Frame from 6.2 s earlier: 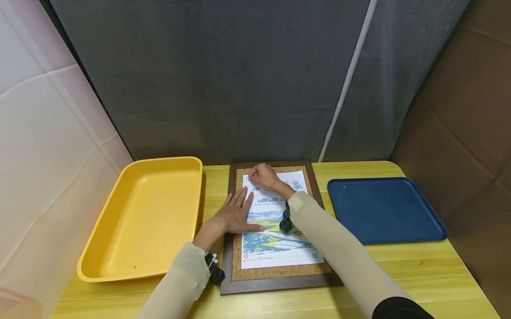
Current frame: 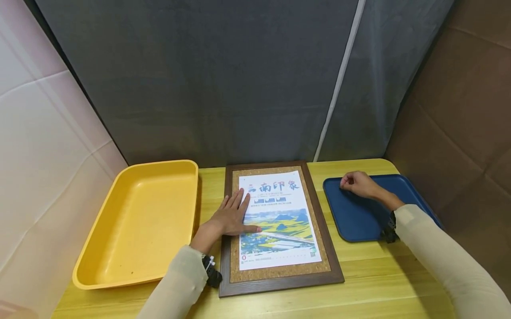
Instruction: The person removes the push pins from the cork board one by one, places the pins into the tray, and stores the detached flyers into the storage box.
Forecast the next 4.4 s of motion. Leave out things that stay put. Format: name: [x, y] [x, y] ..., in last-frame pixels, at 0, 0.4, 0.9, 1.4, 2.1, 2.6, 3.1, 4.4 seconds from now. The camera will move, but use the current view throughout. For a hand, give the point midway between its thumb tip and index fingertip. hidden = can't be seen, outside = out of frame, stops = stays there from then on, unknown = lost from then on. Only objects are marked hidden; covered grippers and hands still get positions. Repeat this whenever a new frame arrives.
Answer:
right hand: [329, 186] [331, 187] [331, 187] [327, 184] [309, 196] [304, 208] [302, 224] [303, 247]

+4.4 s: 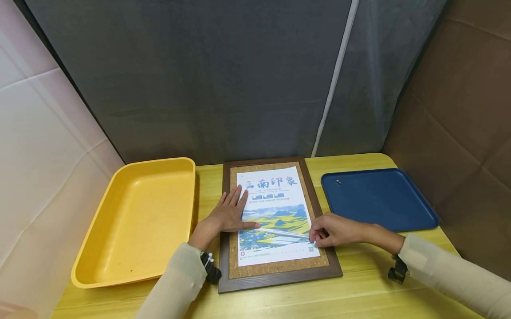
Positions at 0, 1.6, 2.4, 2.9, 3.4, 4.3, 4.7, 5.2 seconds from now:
white push pin: [311, 241] [312, 242] [313, 242] [314, 237] [314, 225] [319, 204] [325, 197] [332, 194]
right hand: [301, 243] [302, 246] [304, 245] [304, 238] [304, 226] [309, 204] [314, 199] [321, 195]

